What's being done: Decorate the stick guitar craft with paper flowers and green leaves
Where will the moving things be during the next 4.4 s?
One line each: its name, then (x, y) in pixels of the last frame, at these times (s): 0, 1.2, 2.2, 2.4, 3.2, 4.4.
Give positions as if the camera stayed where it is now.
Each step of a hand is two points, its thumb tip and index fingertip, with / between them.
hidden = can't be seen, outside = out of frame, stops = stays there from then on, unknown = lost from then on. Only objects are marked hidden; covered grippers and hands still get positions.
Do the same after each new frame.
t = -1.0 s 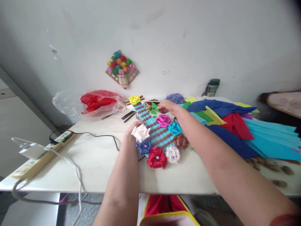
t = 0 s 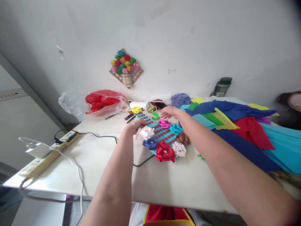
left hand: (146, 124)/(146, 125) (155, 115)/(157, 111) (155, 115)/(158, 111) (155, 116)/(158, 111) (155, 116)/(159, 112) (155, 111)/(153, 104)

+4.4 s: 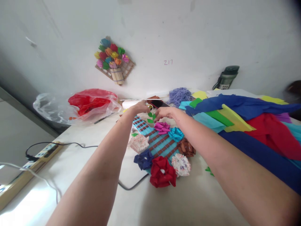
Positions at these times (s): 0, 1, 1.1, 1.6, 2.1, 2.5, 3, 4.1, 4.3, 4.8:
left hand: (150, 112)/(148, 103) (154, 120)/(150, 110) (154, 120)/(150, 110) unknown
right hand: (154, 123)/(156, 120) (155, 124)/(156, 121) (155, 124)/(156, 121) (154, 124)/(156, 121) (154, 124)/(154, 121) (155, 121)/(154, 121) (152, 118)/(154, 117) (149, 116)/(152, 118) (151, 120)/(153, 120) (153, 121)/(155, 120)

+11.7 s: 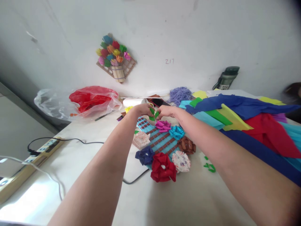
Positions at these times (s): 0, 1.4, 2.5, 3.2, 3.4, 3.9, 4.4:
striped stick guitar craft with flowers: (159, 139) (159, 139) (159, 139) (159, 142) (160, 144) (150, 133) (145, 125)
left hand: (153, 117)/(156, 113) (119, 113)/(115, 109) (137, 129)/(137, 128) (139, 128)/(140, 129) (140, 129)/(140, 130) (131, 125)/(131, 125) (126, 123)/(128, 122)
right hand: (157, 120)/(156, 119) (168, 106)/(168, 115) (168, 111)/(166, 118) (167, 109)/(164, 118) (168, 110)/(164, 118) (178, 107)/(171, 117) (178, 114)/(169, 114)

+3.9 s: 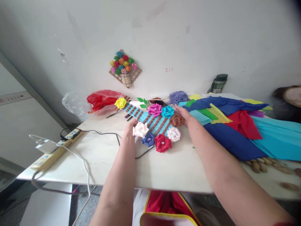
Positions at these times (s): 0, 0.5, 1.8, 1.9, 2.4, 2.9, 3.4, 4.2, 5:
striped stick guitar craft with flowers: (152, 123) (149, 117) (149, 118) (149, 118) (149, 117) (149, 112) (150, 105) (146, 104) (131, 102)
left hand: (138, 119)/(137, 119) (134, 117)/(135, 118) (134, 117)/(135, 118) (134, 117)/(135, 119) (131, 115)/(135, 115) (122, 116)/(136, 113) (141, 119)/(140, 117) (141, 119)/(139, 117) (130, 118)/(127, 116)
right hand: (174, 105)/(168, 113) (174, 110)/(167, 111) (171, 120)/(169, 117) (171, 120)/(169, 117) (170, 121)/(168, 118) (167, 118)/(165, 114) (166, 114)/(166, 110) (162, 113)/(162, 110) (155, 115)/(152, 112)

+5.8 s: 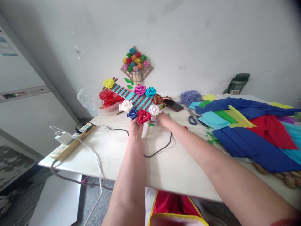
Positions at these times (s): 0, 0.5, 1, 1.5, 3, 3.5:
small single green paper leaf: (151, 124) (151, 124) (153, 123) (155, 121) (153, 120) (158, 116)
right hand: (158, 121)/(156, 119) (151, 120)/(152, 117) (148, 124)/(147, 122) (158, 119)/(157, 119) (156, 121)/(156, 120) (159, 119)/(161, 117)

